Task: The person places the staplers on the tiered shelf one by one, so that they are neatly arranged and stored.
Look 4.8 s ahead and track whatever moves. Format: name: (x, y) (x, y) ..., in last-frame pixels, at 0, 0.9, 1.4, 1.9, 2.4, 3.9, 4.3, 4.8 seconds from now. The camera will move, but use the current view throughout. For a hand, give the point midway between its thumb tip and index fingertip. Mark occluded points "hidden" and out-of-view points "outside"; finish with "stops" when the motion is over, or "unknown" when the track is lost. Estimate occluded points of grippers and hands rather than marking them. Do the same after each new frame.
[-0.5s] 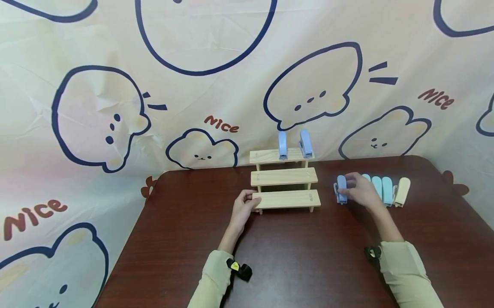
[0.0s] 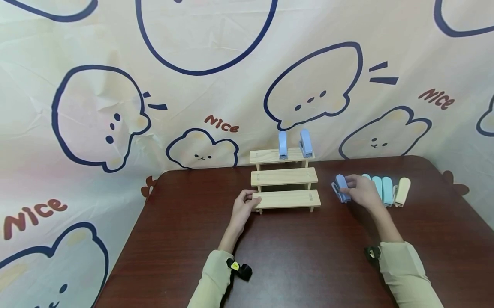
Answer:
periwinkle blue stapler: (342, 189) (344, 189) (342, 188) (343, 187) (343, 185) (343, 177) stops
right hand: (339, 184) (341, 184) (339, 184) (342, 180) (342, 177) (345, 170) (344, 168) (342, 166)

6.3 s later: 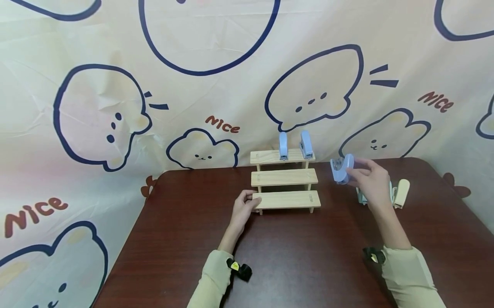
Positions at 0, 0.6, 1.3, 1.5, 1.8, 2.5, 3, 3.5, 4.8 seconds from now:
periwinkle blue stapler: (342, 171) (344, 169) (347, 165) (345, 163) (342, 157) (326, 144) (305, 137) (281, 142) (259, 147)
right hand: (346, 162) (348, 160) (352, 157) (351, 155) (348, 148) (331, 134) (309, 128) (283, 137) (256, 149)

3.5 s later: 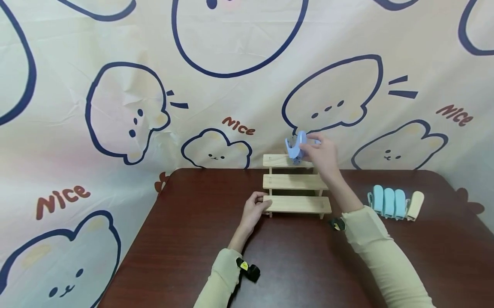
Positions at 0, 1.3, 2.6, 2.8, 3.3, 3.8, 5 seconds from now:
periwinkle blue stapler: (296, 146) (273, 150) stops
right hand: (298, 141) (270, 152) (353, 172) (369, 174) (377, 181) (385, 182) (392, 185)

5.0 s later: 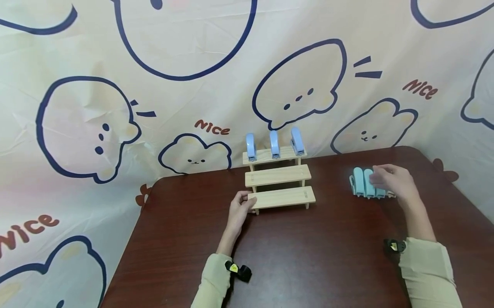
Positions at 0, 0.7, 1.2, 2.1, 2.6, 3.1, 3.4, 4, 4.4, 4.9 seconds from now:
turquoise stapler: (357, 182) (350, 179) (342, 181) (341, 182) (335, 184) (325, 189) (320, 191) (331, 180) (338, 174) (340, 170)
right hand: (369, 167) (349, 171) (341, 176) (339, 179) (332, 183) (320, 188) (317, 188) (332, 175) (339, 168) (342, 164)

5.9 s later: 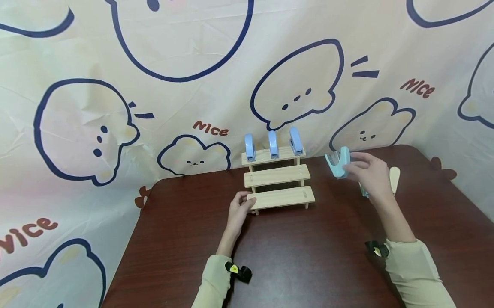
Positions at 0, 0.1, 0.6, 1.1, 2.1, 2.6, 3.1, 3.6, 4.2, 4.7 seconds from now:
turquoise stapler: (339, 164) (338, 164) (336, 165) (332, 165) (318, 168) (314, 167) (312, 168) (309, 167) stops
right hand: (342, 157) (342, 157) (340, 158) (335, 159) (321, 162) (316, 162) (313, 163) (308, 164) (304, 167) (304, 167)

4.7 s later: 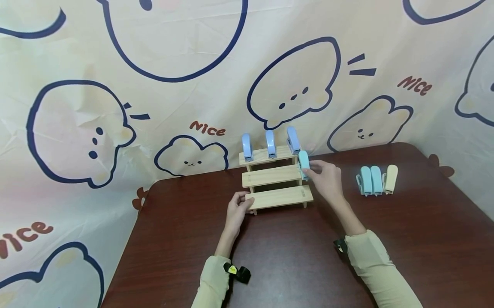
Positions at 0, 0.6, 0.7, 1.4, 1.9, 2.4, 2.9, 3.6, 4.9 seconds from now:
right hand: (301, 166) (303, 164) (305, 163) (324, 160) (333, 158) (341, 157) (349, 157) (361, 156) (367, 161)

